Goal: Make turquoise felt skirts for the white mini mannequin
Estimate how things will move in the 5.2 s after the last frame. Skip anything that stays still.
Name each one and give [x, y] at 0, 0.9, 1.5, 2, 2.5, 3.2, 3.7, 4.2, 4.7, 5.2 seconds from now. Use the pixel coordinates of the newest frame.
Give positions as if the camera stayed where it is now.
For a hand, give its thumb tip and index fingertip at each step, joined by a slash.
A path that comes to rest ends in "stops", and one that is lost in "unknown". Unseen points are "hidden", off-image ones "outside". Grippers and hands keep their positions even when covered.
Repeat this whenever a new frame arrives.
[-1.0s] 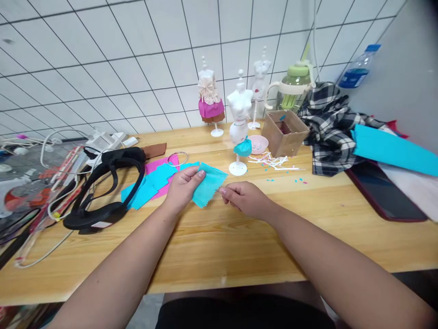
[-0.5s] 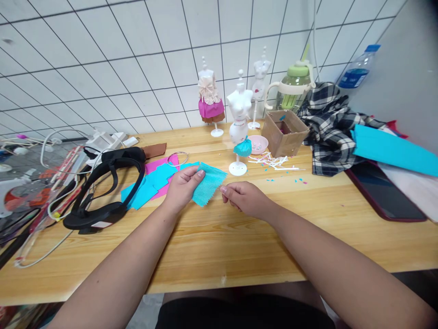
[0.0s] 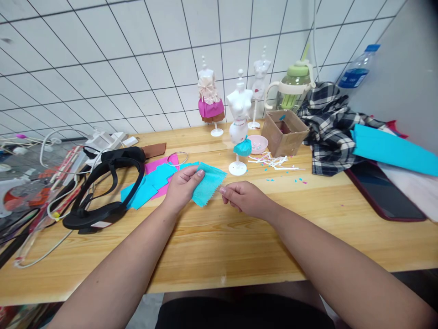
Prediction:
small turquoise skirt piece: [208, 186] [207, 182] [210, 182] [214, 191] [219, 185] [220, 185] [221, 185] [223, 185] [222, 187] [222, 189]
black thread snips: hidden hidden [233, 178] [231, 176] [244, 178] stops
left hand: [206, 172]/[211, 171] [204, 169]/[208, 167] [214, 179]/[212, 169] [207, 188]/[207, 176] [215, 198]/[217, 199] stops
right hand: [220, 190]/[227, 205] [230, 174]/[228, 188] [241, 180]/[231, 172] [238, 185]/[235, 184] [225, 201]/[224, 202] [228, 198]/[227, 200] stops

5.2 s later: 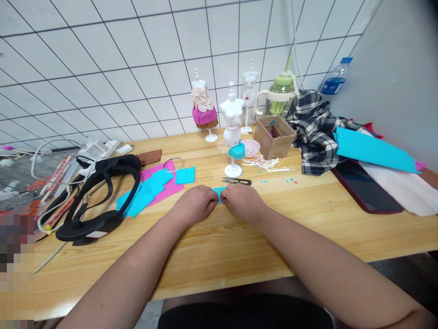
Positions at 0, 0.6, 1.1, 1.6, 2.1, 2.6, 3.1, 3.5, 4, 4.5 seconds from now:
small turquoise skirt piece: [218, 193] [219, 196] [220, 197] [221, 200] [223, 199] [222, 198] [219, 178] [217, 181] [211, 187] hidden
left hand: [214, 201]/[216, 205] [216, 201]/[218, 203] [216, 201]/[218, 204] [217, 200]/[219, 202] [217, 199]/[215, 201] [217, 198]/[215, 199] [220, 186]/[217, 177] [219, 185]/[218, 181] [211, 184]/[216, 181] [216, 190]/[223, 185]
right hand: [225, 198]/[226, 202] [225, 198]/[225, 201] [224, 198]/[226, 201] [225, 198]/[226, 200] [219, 204]/[221, 196] [220, 200]/[220, 200] [224, 180]/[223, 181] [221, 184]/[220, 185] [220, 187]/[217, 175] [221, 186]/[223, 188]

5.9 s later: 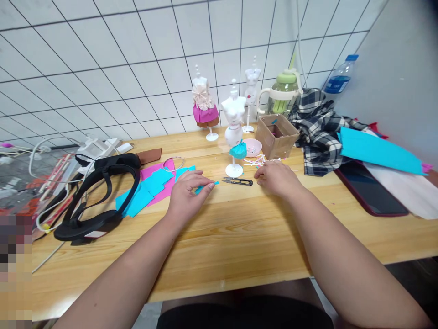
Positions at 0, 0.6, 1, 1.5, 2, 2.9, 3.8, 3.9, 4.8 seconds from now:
small turquoise skirt piece: [207, 186] [204, 184] [211, 187] [212, 187] [211, 185] [214, 197] [222, 188] [222, 186] [218, 195]
thin white twist tie: [260, 166] [254, 165] [221, 184] [222, 184] [223, 181] hidden hidden hidden hidden
left hand: [212, 184]/[213, 185] [211, 181]/[212, 183] [219, 184]/[218, 187] [220, 187]/[220, 188] [218, 183]/[218, 183] [219, 198]/[222, 199] [224, 188]/[224, 192] [222, 186]/[223, 191] [224, 190]/[224, 192]
right hand: [260, 180]/[256, 177] [250, 168]/[250, 169] [220, 184]/[221, 186] [220, 185]/[222, 187] [222, 184]/[227, 180] [225, 196]/[216, 191] [224, 188]/[223, 175] stops

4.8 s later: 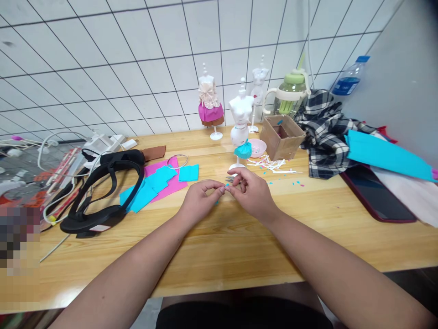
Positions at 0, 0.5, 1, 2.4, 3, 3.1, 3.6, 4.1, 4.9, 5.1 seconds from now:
small turquoise skirt piece: [222, 194] [215, 194] [219, 197] [221, 198] [224, 189] [224, 189] [222, 189] [225, 177] [234, 194] [235, 197]
left hand: [228, 189]/[228, 191] [222, 182]/[224, 185] [226, 186]/[227, 188] [225, 189]/[225, 194] [225, 187]/[217, 187] [225, 186]/[216, 185] [215, 177]/[221, 189] [220, 187]/[219, 190] [226, 198]/[225, 199] [228, 199]/[228, 200]
right hand: [229, 188]/[228, 174] [229, 184]/[228, 182] [230, 184]/[229, 183] [229, 184]/[230, 186] [226, 191]/[232, 188] [229, 188]/[233, 187] [235, 183]/[231, 186] [236, 183]/[232, 187] [226, 187]/[232, 195] [226, 186]/[229, 195]

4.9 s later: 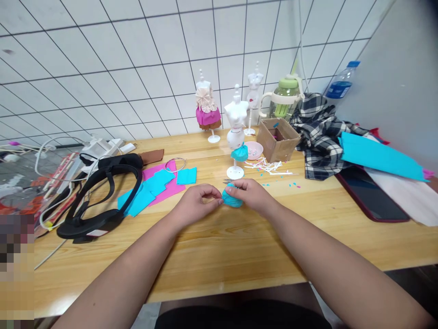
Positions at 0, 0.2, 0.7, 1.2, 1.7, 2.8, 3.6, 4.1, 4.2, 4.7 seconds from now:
small turquoise skirt piece: [231, 196] [232, 200] [228, 189] [225, 183] [222, 177] [233, 191] [223, 189] [227, 183] [227, 183] [231, 190]
left hand: [224, 200]/[223, 202] [225, 202]/[225, 203] [223, 194]/[219, 195] [221, 187]/[219, 188] [217, 183]/[215, 183] [228, 199]/[225, 198] [222, 189]/[218, 189] [223, 191]/[221, 189] [222, 190]/[219, 189] [224, 197]/[221, 196]
right hand: [223, 191]/[230, 198] [223, 189]/[226, 197] [227, 186]/[226, 178] [226, 186]/[226, 173] [225, 188]/[228, 174] [230, 186]/[226, 175] [223, 195]/[225, 177] [231, 185]/[231, 170] [231, 184]/[231, 171] [234, 179]/[229, 173]

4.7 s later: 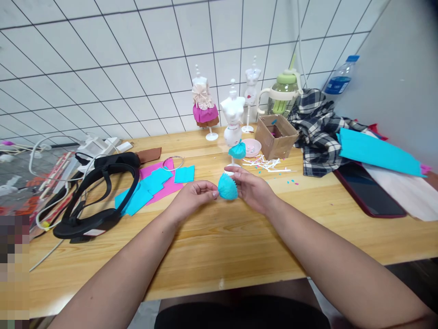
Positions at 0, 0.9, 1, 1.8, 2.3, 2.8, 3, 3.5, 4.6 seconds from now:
small turquoise skirt piece: [228, 187] [229, 188] [226, 182] [225, 194] [228, 186] [227, 204] [227, 204] [227, 204] [220, 189]
left hand: [221, 194]/[219, 194] [222, 194]/[220, 193] [217, 188]/[216, 188] [218, 189]/[218, 190] [194, 175]/[193, 170] [179, 173]/[180, 168] [177, 176]/[177, 172] [186, 174]/[184, 168] [224, 192]/[226, 201]
right hand: [231, 177]/[226, 171] [233, 171]/[226, 171] [235, 168]/[227, 169] [225, 186]/[223, 175] [227, 186]/[225, 175] [227, 185]/[224, 175] [232, 180]/[227, 174] [240, 174]/[238, 175] [232, 208]/[229, 197]

